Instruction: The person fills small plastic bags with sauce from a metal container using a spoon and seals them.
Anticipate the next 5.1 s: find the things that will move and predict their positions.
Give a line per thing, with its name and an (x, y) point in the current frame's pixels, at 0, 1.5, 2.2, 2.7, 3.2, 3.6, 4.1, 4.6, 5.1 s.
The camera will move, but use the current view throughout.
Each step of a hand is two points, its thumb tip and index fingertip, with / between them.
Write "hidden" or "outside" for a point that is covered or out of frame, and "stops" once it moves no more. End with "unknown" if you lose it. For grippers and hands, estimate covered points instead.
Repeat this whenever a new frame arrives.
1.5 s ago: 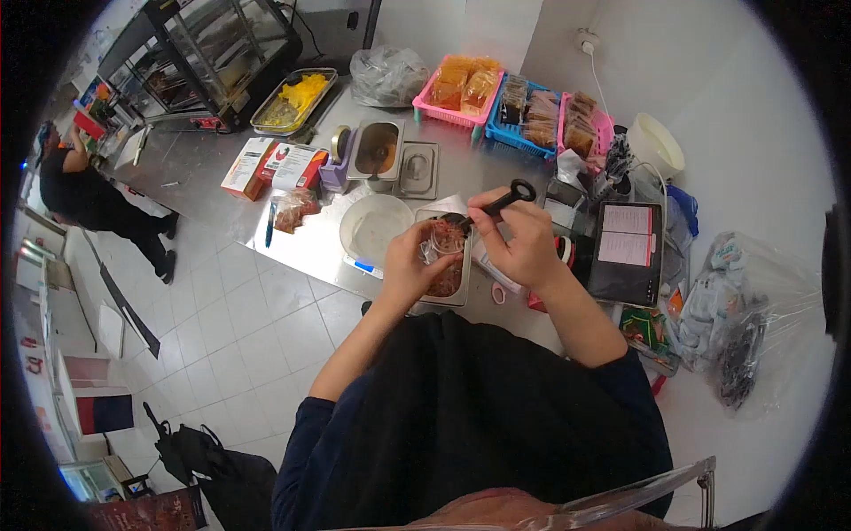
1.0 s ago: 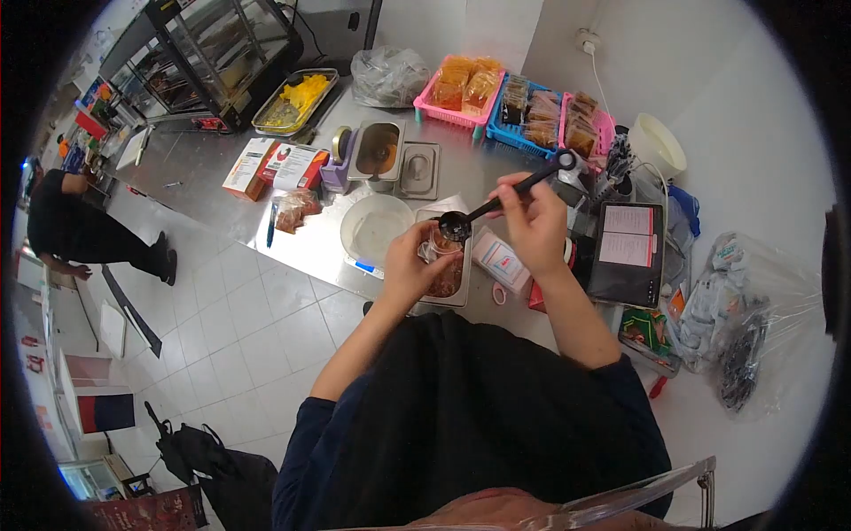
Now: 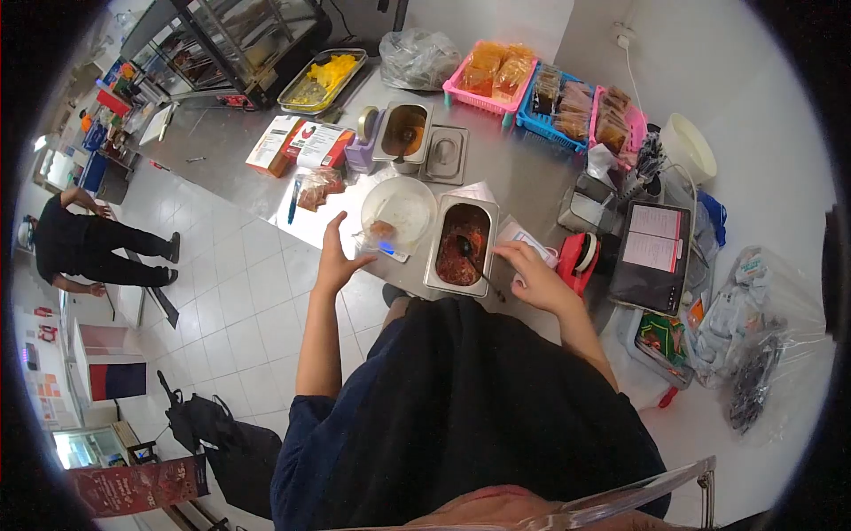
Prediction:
small clear plastic bag: (376, 235) (315, 204) stops
small clear plastic bag: hidden hidden hidden hidden hidden (448, 252) (450, 276) (439, 289) (442, 284)
labelled pack of small plastic bags: (527, 243) (527, 243) (527, 243) (532, 260) (533, 271) stops
pinkish stack of clear plastic bags: (472, 192) (471, 195) (499, 189) stops
left hand: (371, 257)/(344, 214) (304, 197)/(284, 195) (328, 267)/(315, 254) (332, 270)/(322, 260) (334, 278)/(327, 270) (419, 270)/(424, 239) (426, 277)/(429, 263) (435, 284)/(419, 271) (445, 300)/(440, 292)
right hand: (517, 280)/(498, 253) (489, 194)/(495, 191) (510, 235)/(509, 227) (522, 231)/(522, 225) (533, 237)/(533, 234) (466, 258)/(470, 248) (466, 274)/(463, 268) (456, 284)/(456, 282) (449, 299)/(455, 292)

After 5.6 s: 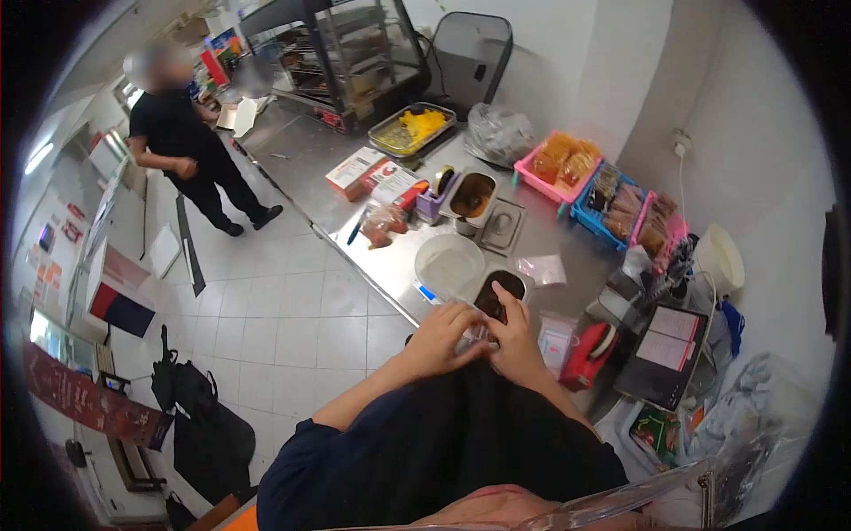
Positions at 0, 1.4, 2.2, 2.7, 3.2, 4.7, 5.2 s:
black long-handled spoon: hidden (494, 323) (501, 331) (523, 323) (507, 321) (535, 312) (567, 254)
small clear plastic bag: (477, 337) (447, 344) (447, 346) (445, 341) (448, 343) (446, 307) (496, 280)
left hand: (484, 344)/(483, 321) (453, 357)/(458, 323) (454, 359)/(460, 325) (455, 356)/(459, 321) (457, 359)/(460, 324) (466, 324)/(453, 288) (515, 302)/(499, 254)
right hand: (481, 344)/(480, 318) (494, 331)/(493, 326) (508, 321)/(503, 326) (558, 314)/(548, 315) (514, 310)/(510, 313) (571, 308)/(564, 310) (599, 237)/(588, 239)

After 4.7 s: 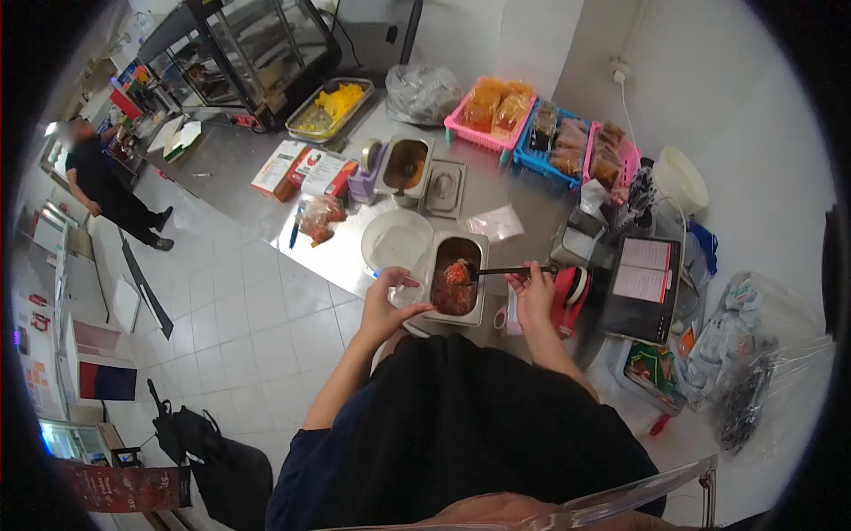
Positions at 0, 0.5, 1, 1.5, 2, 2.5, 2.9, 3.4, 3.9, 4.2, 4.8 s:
black long-handled spoon: (499, 271) (523, 215) (488, 237) (524, 217) (488, 276) (461, 296) stops
small clear plastic bag: (404, 295) (450, 255) (457, 256) (439, 258) (381, 258) (377, 266) (377, 266) (324, 221) (322, 219) (322, 219) hidden
left hand: (430, 308)/(406, 273) (476, 274)/(445, 227) (480, 272)/(445, 221) (466, 269)/(433, 224) (395, 269)/(371, 233) (363, 295)/(337, 256) (365, 271)/(368, 259) (321, 235)/(320, 225) (322, 253)/(304, 241) (334, 292)/(323, 280) (326, 310)/(316, 301)
right hand: (536, 262)/(529, 265) (556, 192)/(543, 196) (486, 242)/(492, 237) (575, 201)/(564, 203) (501, 276)/(499, 272) (529, 300)/(516, 282) (536, 291)/(521, 286) (521, 263)/(516, 260) (516, 270)/(520, 263) (529, 275)/(531, 269) (530, 274)/(531, 270)

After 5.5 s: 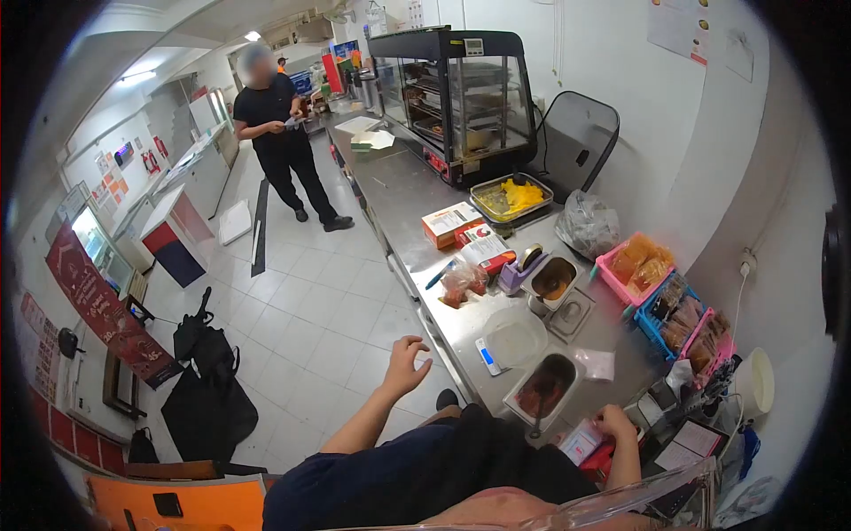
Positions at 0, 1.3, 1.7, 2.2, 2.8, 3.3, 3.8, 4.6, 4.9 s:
black long-handled spoon: (540, 406) (540, 406) (540, 406) (540, 406) (540, 406) (540, 406) (569, 388) (546, 403) (543, 408)
small clear plastic bag: hidden (534, 411) (534, 395) (536, 393) (525, 406) (507, 390) (498, 411) stops
left hand: (429, 362)/(426, 350) (534, 417)/(539, 406) (534, 420)/(532, 407) (524, 417)/(524, 408) (518, 423)/(512, 419) (514, 412)/(519, 372) (502, 428)/(513, 394) stops
right hand: (594, 424)/(596, 421) (537, 417)/(541, 408) (537, 414)/(541, 409) (530, 418)/(532, 415) (528, 416)/(528, 399) (565, 415)/(557, 396) (571, 392)/(575, 384) (551, 404)/(550, 403) (552, 406)/(548, 407)

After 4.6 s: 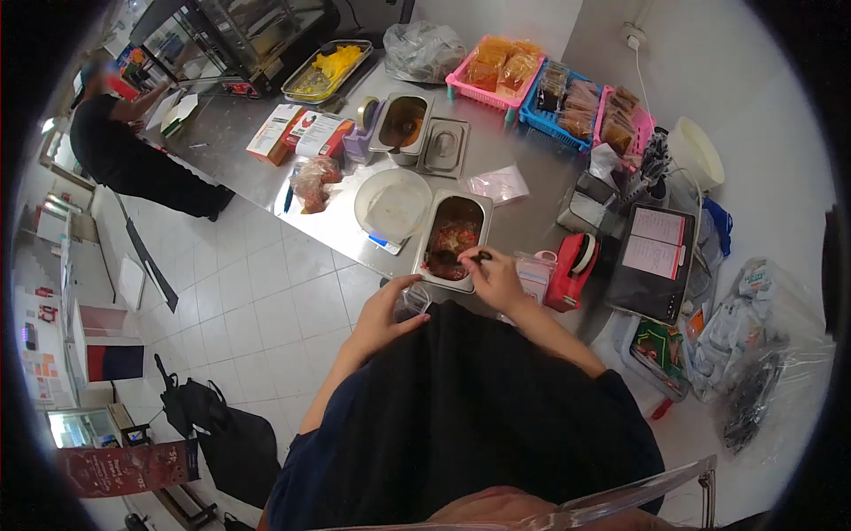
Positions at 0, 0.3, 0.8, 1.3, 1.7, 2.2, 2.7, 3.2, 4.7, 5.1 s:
black long-handled spoon: (463, 259) (462, 268) (488, 255) (478, 282) (497, 258) (527, 200) (478, 197) (424, 243) (536, 180) (522, 194)
small clear plastic bag: (414, 301) (413, 301) (413, 303) (411, 304) (408, 295) (434, 238) (444, 238) (444, 227) (433, 210) (448, 213)
left hand: (427, 318)/(418, 277) (427, 318)/(418, 277) (426, 320)/(416, 278) (428, 319)/(416, 279) (425, 313)/(411, 272) (453, 253)/(428, 204) (462, 250)/(434, 196) (468, 239)/(435, 188) (456, 222)/(428, 165) (446, 229)/(442, 167)
right hand: (466, 262)/(464, 260) (467, 264)/(463, 266) (516, 241)/(510, 243) (490, 272)/(483, 272) (528, 247)/(521, 248) (572, 181)/(563, 181) (491, 154)/(495, 157) (446, 222)/(446, 203) (583, 170)/(570, 161) (558, 184)/(549, 181)

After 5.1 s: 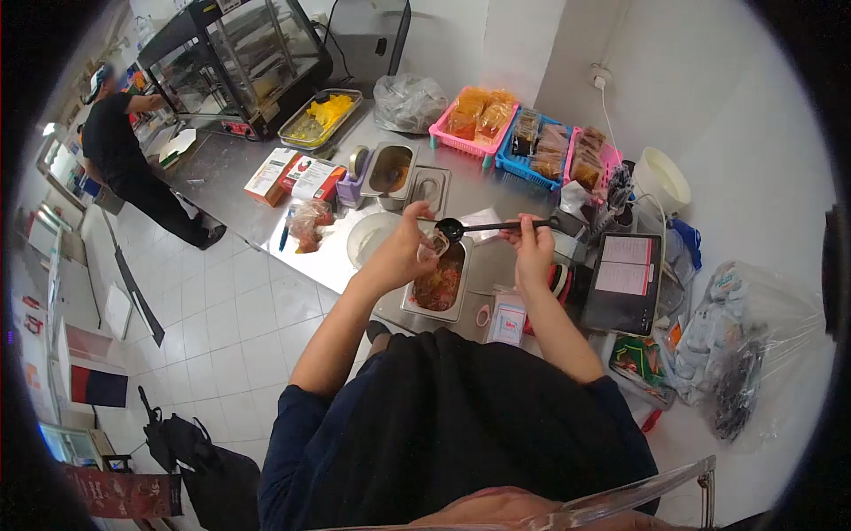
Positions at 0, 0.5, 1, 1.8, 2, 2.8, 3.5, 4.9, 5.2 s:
black long-handled spoon: (495, 226) (505, 236) (492, 259) (469, 258) (471, 252) (461, 256) (453, 253) (438, 295) (438, 295)
small clear plastic bag: (433, 246) (442, 250) (434, 239) (427, 234) (428, 229) (422, 232) (420, 232) (366, 243) (360, 259)
left hand: (431, 260)/(428, 206) (440, 267)/(438, 206) (448, 247)/(418, 187) (444, 245)/(416, 191) (443, 241)/(411, 183) (439, 241)/(401, 179) (439, 243)/(400, 183) (378, 251)/(358, 219) (354, 270)/(328, 245)
right hand: (528, 218)/(520, 216) (540, 234)/(532, 232) (507, 275)/(508, 267) (493, 268)/(493, 262) (495, 264)/(494, 258) (487, 267)/(487, 263) (483, 258)/(480, 254) (472, 304)/(456, 284) (516, 298)/(508, 286)

